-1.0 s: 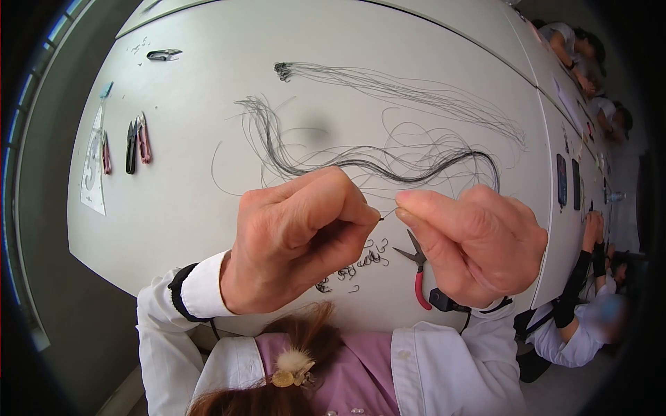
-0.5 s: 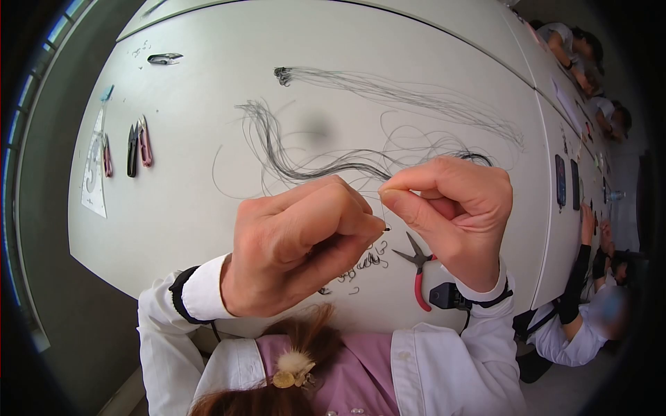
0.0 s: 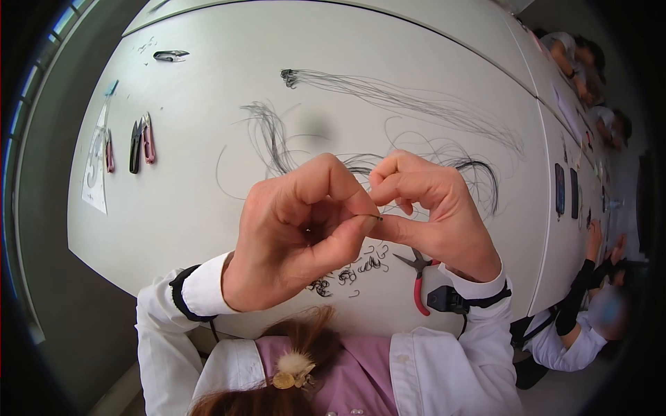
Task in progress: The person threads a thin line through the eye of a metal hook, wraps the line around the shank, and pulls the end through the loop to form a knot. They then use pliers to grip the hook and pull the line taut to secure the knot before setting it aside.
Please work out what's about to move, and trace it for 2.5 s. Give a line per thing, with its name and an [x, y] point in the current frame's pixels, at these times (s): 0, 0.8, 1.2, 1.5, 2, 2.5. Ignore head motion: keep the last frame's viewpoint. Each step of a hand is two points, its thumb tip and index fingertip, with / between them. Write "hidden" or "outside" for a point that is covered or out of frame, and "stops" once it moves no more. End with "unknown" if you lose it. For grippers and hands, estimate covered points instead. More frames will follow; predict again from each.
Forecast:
small metal fishing hook: [377, 217] [374, 215] [376, 216] [379, 212] [360, 197] [362, 200]
thin black fishing line: [385, 210] [380, 215] [380, 215] [383, 210] [370, 195] [375, 200]
left hand: [354, 227]/[349, 220] [349, 226]/[347, 221] [351, 222]/[352, 218] [355, 223]/[351, 220] [349, 205]/[335, 201] [351, 209]/[339, 205]
right hand: [365, 229]/[360, 206] [393, 226]/[393, 203] [385, 232]/[393, 216] [392, 216]/[401, 207] [364, 231]/[373, 199] [366, 235]/[369, 221]

